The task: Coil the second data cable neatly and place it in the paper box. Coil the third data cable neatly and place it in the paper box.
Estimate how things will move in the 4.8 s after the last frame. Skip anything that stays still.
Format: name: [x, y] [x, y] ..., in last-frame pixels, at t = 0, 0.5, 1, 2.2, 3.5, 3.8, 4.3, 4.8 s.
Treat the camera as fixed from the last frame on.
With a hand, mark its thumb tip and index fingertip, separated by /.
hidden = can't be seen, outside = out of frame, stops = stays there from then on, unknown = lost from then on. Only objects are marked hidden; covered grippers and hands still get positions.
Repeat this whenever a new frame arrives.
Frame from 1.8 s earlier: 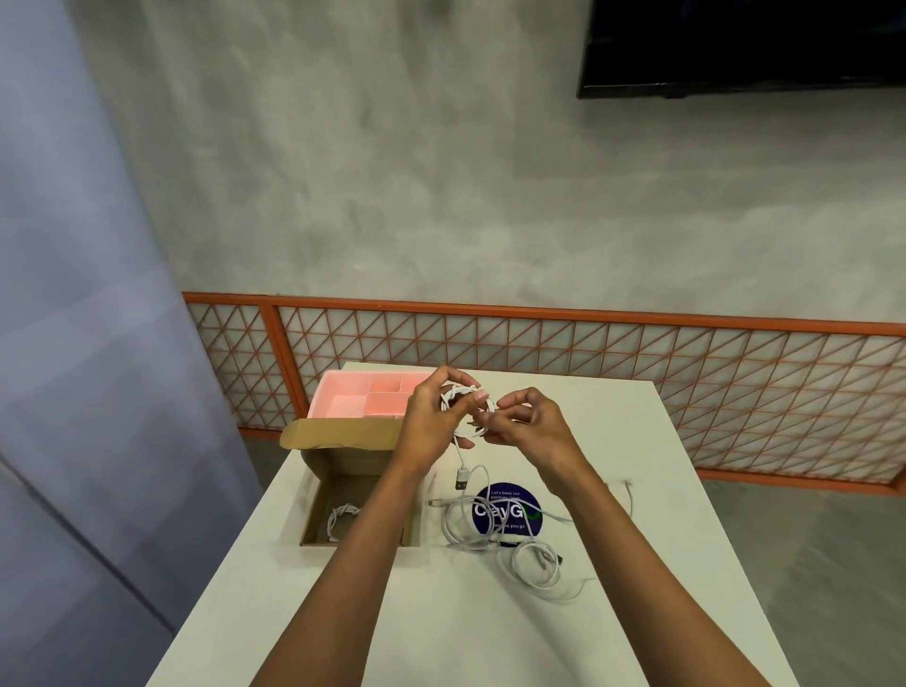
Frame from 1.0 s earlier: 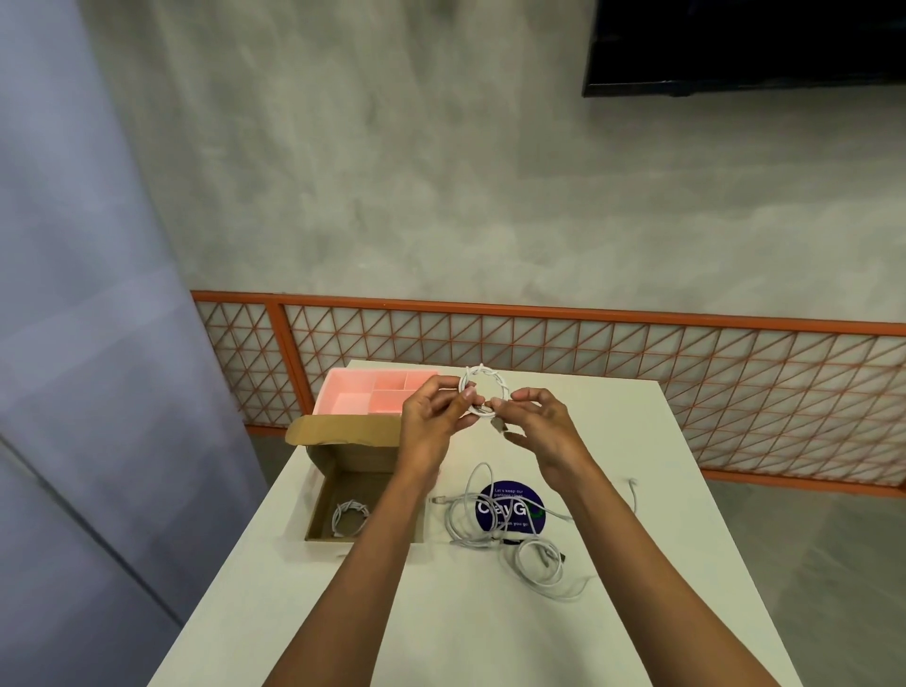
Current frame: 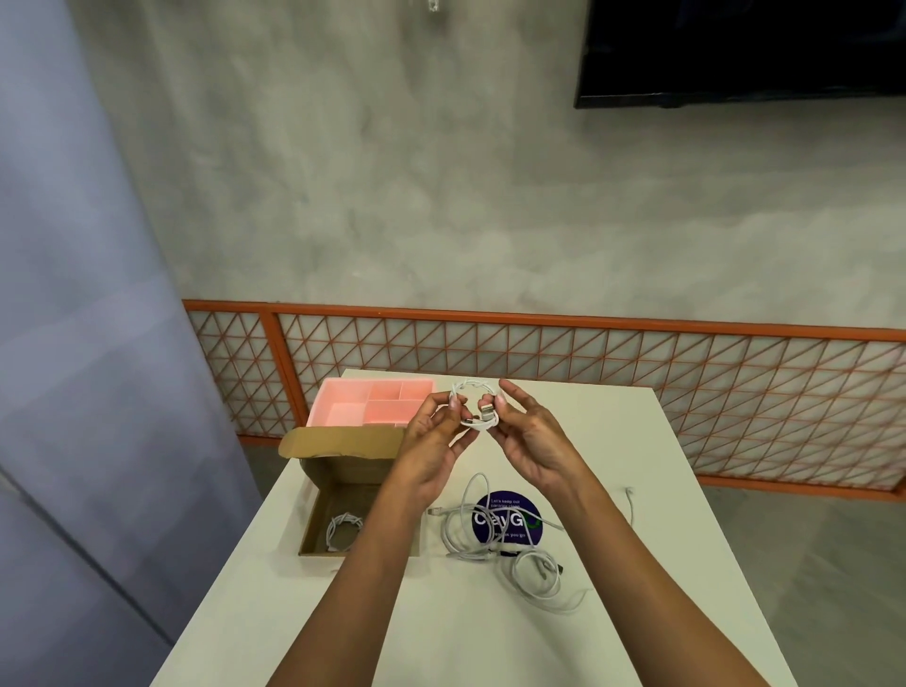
small coiled white data cable: [476, 405] [475, 406] [474, 410] [370, 524] [378, 536] stops
long white data cable: [542, 525] [542, 525] [542, 525] [542, 525] [542, 525] [492, 546] [516, 450] [540, 343]
left hand: [459, 401]/[465, 399] [468, 410]/[463, 395] [461, 411]/[463, 401] [353, 523]/[351, 521] [446, 511]/[444, 517] [489, 549]/[473, 554] [476, 451]/[478, 482] [475, 420]/[487, 447]
right hand: [491, 400]/[492, 380] [486, 405]/[490, 376] [491, 409]/[489, 396] [408, 510]/[394, 512] [489, 491]/[482, 493] [502, 554]/[495, 543] [520, 447]/[518, 449] [548, 326]/[540, 328]

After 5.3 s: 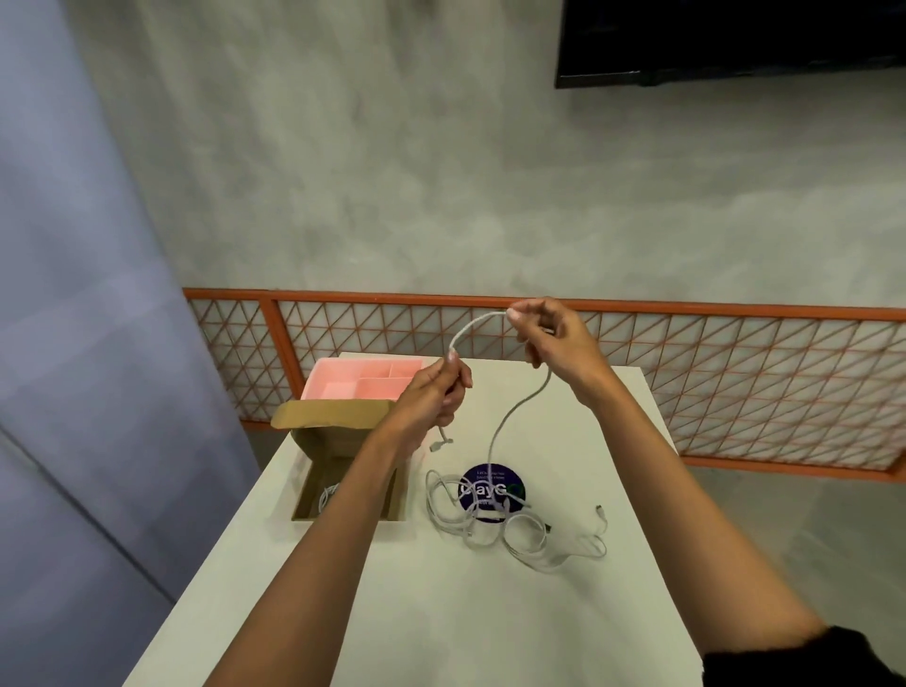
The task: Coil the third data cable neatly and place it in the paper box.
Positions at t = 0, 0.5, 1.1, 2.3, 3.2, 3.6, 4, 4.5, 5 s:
long white data cable: [510, 329] [508, 354] [469, 370] [461, 382] [445, 383] [450, 383] [449, 356] [438, 356] [451, 377]
left hand: [456, 351]/[470, 385] [483, 380]/[486, 412] [432, 332]/[461, 320] [446, 348]/[461, 385] [443, 372]/[455, 386] [458, 370]/[453, 387] [442, 343]/[456, 356] [440, 326]/[464, 323] [460, 358]/[474, 374]
right hand: [510, 312]/[508, 309] [496, 337]/[511, 342] [492, 387]/[492, 408] [467, 349]/[476, 379] [464, 345]/[477, 351] [471, 336]/[484, 345] [485, 335]/[486, 352] [466, 400]/[465, 429] [473, 357]/[479, 381]

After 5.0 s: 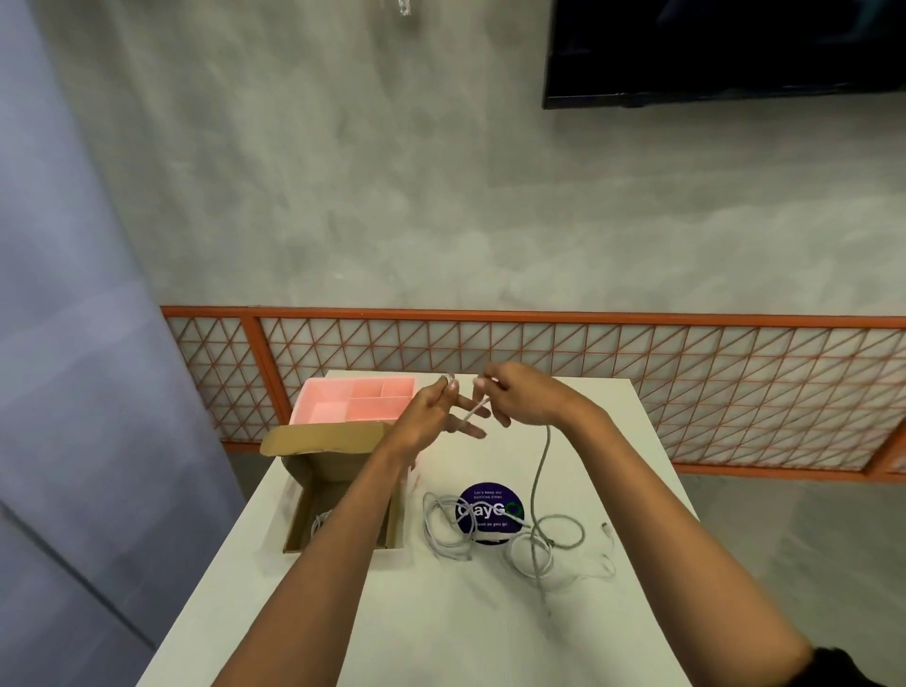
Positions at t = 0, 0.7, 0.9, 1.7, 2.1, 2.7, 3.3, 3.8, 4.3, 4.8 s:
long white data cable: [464, 408] [468, 415] [465, 412] [469, 406] [453, 379] [452, 408] [475, 428] [471, 408] [476, 381] [463, 358]
left hand: [461, 380]/[474, 396] [470, 390]/[465, 405] [461, 385]/[449, 401] [464, 375]/[458, 396] [442, 354]/[467, 343] [464, 385]/[479, 398] [476, 398]/[500, 416] [459, 374]/[452, 397] [452, 346]/[464, 373] [432, 324]/[447, 344]
right hand: [474, 379]/[481, 404] [471, 344]/[486, 379] [466, 371]/[477, 397] [475, 345]/[478, 364] [481, 410]/[483, 437] [461, 418]/[479, 455] [480, 354]/[495, 378] [473, 362]/[490, 404] [479, 334]/[485, 375] [486, 421]/[495, 411]

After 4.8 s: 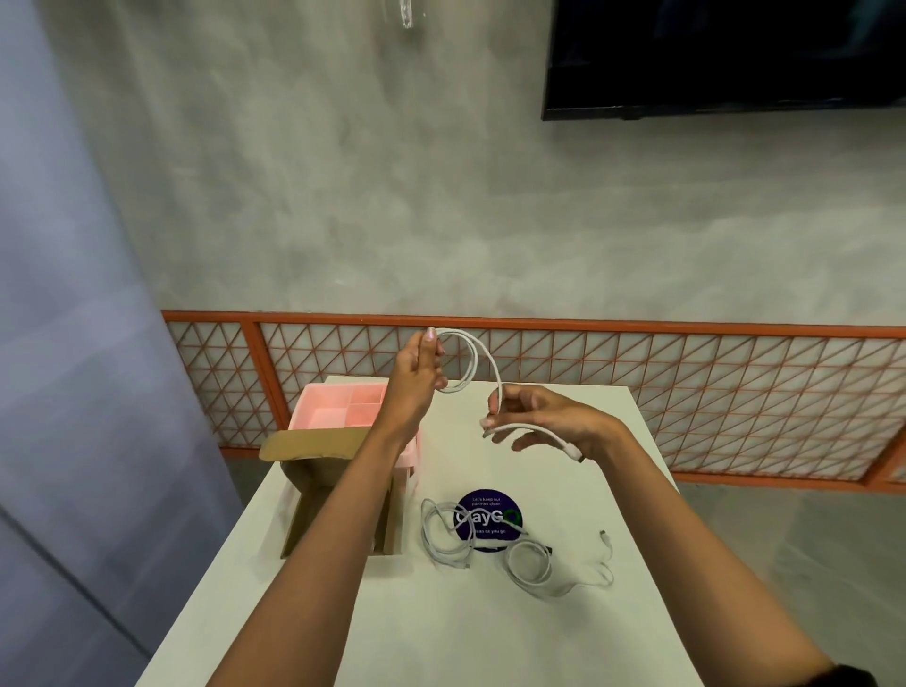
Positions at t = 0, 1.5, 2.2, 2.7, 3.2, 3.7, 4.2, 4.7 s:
long white data cable: [462, 364] [486, 398] [473, 398] [471, 405] [454, 390] [463, 411] [458, 416] [457, 417]
left hand: [431, 330]/[446, 350] [467, 370]/[474, 395] [444, 366]/[458, 392] [447, 374]/[455, 400] [431, 359]/[447, 376] [447, 394]/[447, 410] [444, 398]/[449, 411] [460, 399]/[455, 406]
right hand: [484, 426]/[493, 416] [490, 395]/[483, 396] [468, 387]/[464, 400] [468, 411]/[494, 418] [461, 394]/[472, 378] [482, 326]/[491, 320] [522, 306]/[533, 305] [562, 338]/[573, 337]

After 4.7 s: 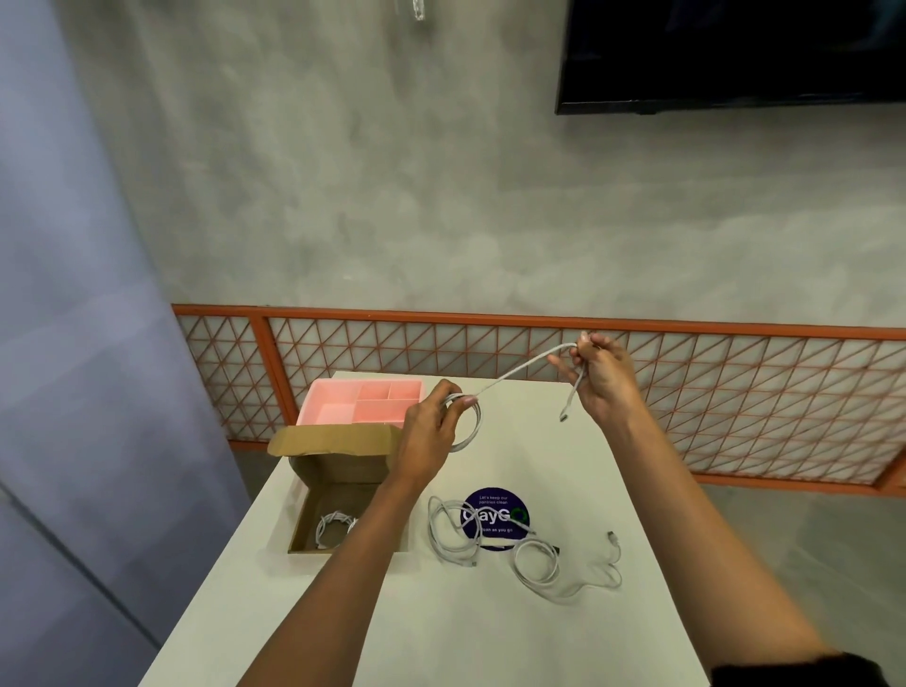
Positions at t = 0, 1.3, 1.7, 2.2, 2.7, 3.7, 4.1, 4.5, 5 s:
long white data cable: [467, 415] [481, 403] [467, 404] [449, 414] [435, 406] [458, 401] [466, 403] [467, 401] [460, 395]
left hand: [470, 397]/[465, 404] [484, 381]/[482, 395] [468, 384]/[463, 393] [452, 392]/[443, 403] [436, 381]/[433, 393] [476, 387]/[458, 390] [483, 392]/[466, 394] [484, 387]/[463, 389] [478, 377]/[458, 387]
right hand: [575, 336]/[586, 336] [494, 387]/[486, 392] [480, 413]/[474, 411] [499, 378]/[494, 388] [508, 347]/[505, 361] [528, 370]/[519, 372] [527, 361]/[518, 365] [484, 388]/[469, 390] [484, 394]/[483, 396]

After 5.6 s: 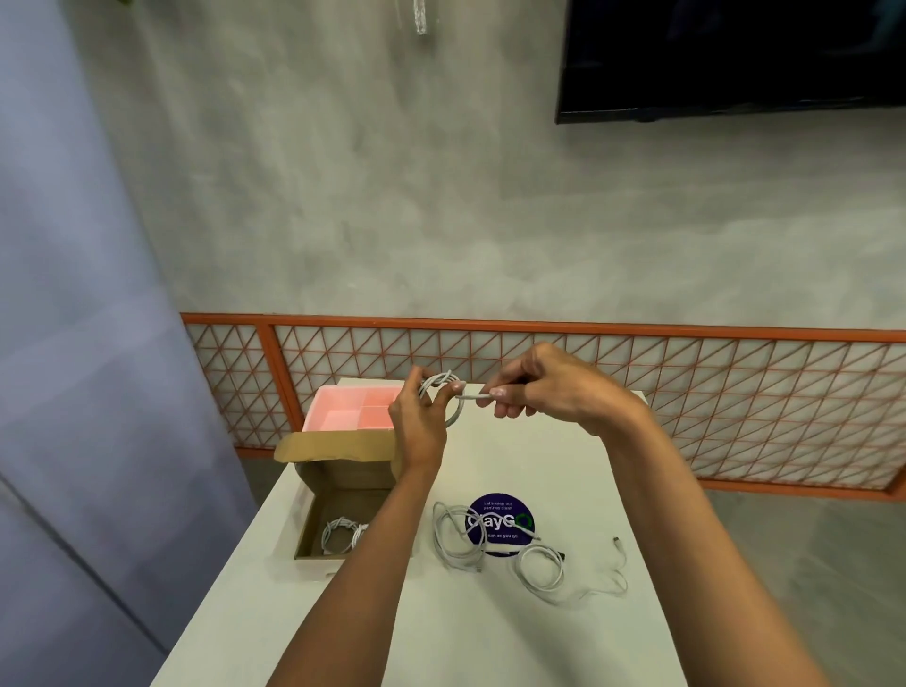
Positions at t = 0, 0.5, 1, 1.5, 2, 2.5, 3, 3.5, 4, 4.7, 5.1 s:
long white data cable: [443, 397] [457, 383] [485, 381] [471, 373] [449, 373] [456, 382] [455, 385] [437, 383] [414, 389] [422, 377] [438, 373]
left hand: [458, 380]/[442, 388] [454, 355]/[457, 367] [463, 375]/[474, 373] [488, 364]/[484, 337] [459, 355]/[457, 343] [476, 373]/[458, 355] [475, 377]/[457, 359] [458, 372]/[436, 357] [430, 377]/[412, 366] [444, 370]/[417, 352] [435, 346]/[428, 346]
right hand: [493, 392]/[481, 398] [529, 331]/[504, 336] [570, 321]/[552, 313] [560, 322]/[548, 323] [549, 348]/[543, 347] [533, 370]/[525, 372] [480, 384]/[473, 383] [463, 396]/[467, 392] [469, 397]/[453, 403] [487, 373]/[477, 378] [490, 388]/[490, 392]

